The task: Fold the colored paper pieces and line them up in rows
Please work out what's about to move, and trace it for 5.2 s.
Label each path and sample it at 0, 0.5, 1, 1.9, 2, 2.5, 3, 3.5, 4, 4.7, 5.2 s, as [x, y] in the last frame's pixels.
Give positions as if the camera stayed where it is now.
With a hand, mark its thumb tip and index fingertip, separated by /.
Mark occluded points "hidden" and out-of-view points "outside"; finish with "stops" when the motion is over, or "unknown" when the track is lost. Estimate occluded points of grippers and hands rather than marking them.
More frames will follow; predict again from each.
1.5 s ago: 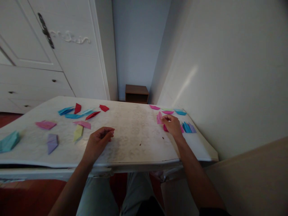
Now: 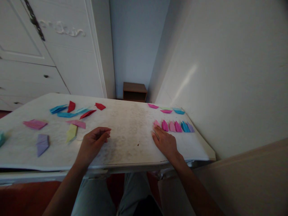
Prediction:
yellow paper boat: [72, 133] [72, 133] [72, 133] [67, 139] [66, 141] [101, 138] [149, 116] [153, 110] [153, 111] [157, 110] [154, 110]
left hand: [110, 132]/[110, 131] [110, 132]/[110, 131] [101, 135]/[103, 134] [66, 146]/[62, 147] [61, 151]/[60, 149] [88, 143]/[92, 139] [142, 117]/[141, 116] [149, 109]/[149, 108] [154, 111]/[155, 104] [156, 111]/[156, 107] [153, 109]/[154, 106]
right hand: [154, 134]/[152, 128] [150, 137]/[147, 131] [148, 137]/[146, 137] [149, 138]/[147, 138] [149, 139]/[147, 138] [149, 138]/[147, 138] [149, 137]/[146, 137] [149, 135]/[146, 136] stops

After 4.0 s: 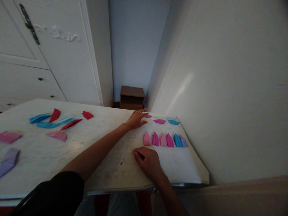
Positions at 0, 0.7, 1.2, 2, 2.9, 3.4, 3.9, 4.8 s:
long red paper boat: [71, 124] [71, 124] [71, 124] [71, 124] [65, 130] [65, 133] [79, 133] [141, 126]
left hand: [146, 122]/[148, 114] [148, 121]/[149, 117] [145, 120]/[146, 116] [97, 142]/[104, 140] [95, 144]/[98, 146] [96, 144]/[99, 147] [96, 142]/[102, 142] [95, 142]/[99, 140]
right hand: [135, 152]/[131, 153] [135, 153]/[131, 153] [136, 152]/[132, 153] [121, 155]/[122, 155] [72, 130]/[68, 129] [73, 132]/[72, 131] [92, 130]/[89, 130] [154, 120]/[152, 119]

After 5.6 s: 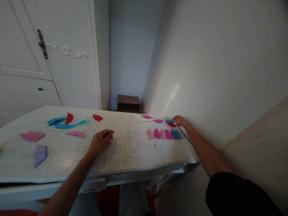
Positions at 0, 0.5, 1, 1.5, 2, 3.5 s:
right hand: [170, 120]/[172, 121] [169, 125]/[169, 125] [172, 125]/[170, 125] [175, 123]/[171, 122] [158, 119]/[153, 119] [120, 139]/[116, 140]

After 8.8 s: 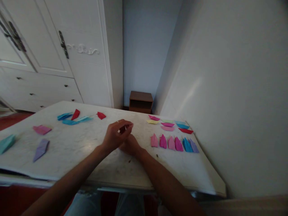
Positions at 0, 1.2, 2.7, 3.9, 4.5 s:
red folded paper piece: [101, 115] [101, 115] [91, 149] hidden [195, 162]
left hand: [132, 127]/[132, 127] [83, 147]/[87, 147] [82, 151]/[87, 154] [128, 155]/[128, 157] [126, 157]/[127, 158]
right hand: [117, 142]/[114, 141] [106, 124]/[107, 120] [86, 153]/[91, 154] unknown

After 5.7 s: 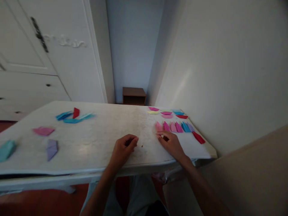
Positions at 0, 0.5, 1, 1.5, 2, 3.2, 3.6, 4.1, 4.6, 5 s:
lavender paper boat: [52, 149] [52, 149] [59, 148] [104, 136] [157, 115] [155, 116] stops
left hand: [138, 138]/[137, 142] [88, 138]/[89, 138] [56, 155]/[54, 151] [93, 140]/[90, 135] [154, 114]/[151, 113] [154, 117]/[154, 115] [143, 123]/[142, 123] [101, 143]/[98, 145] [94, 141]/[90, 142] [91, 140]/[88, 141]
right hand: [159, 136]/[155, 135] [147, 140]/[146, 140] [147, 142]/[145, 141] [146, 142]/[144, 142] [146, 142]/[143, 142] [145, 141]/[142, 142] [146, 140]/[143, 142] [138, 137]/[136, 138] [94, 119]/[87, 113] [93, 117]/[94, 118]

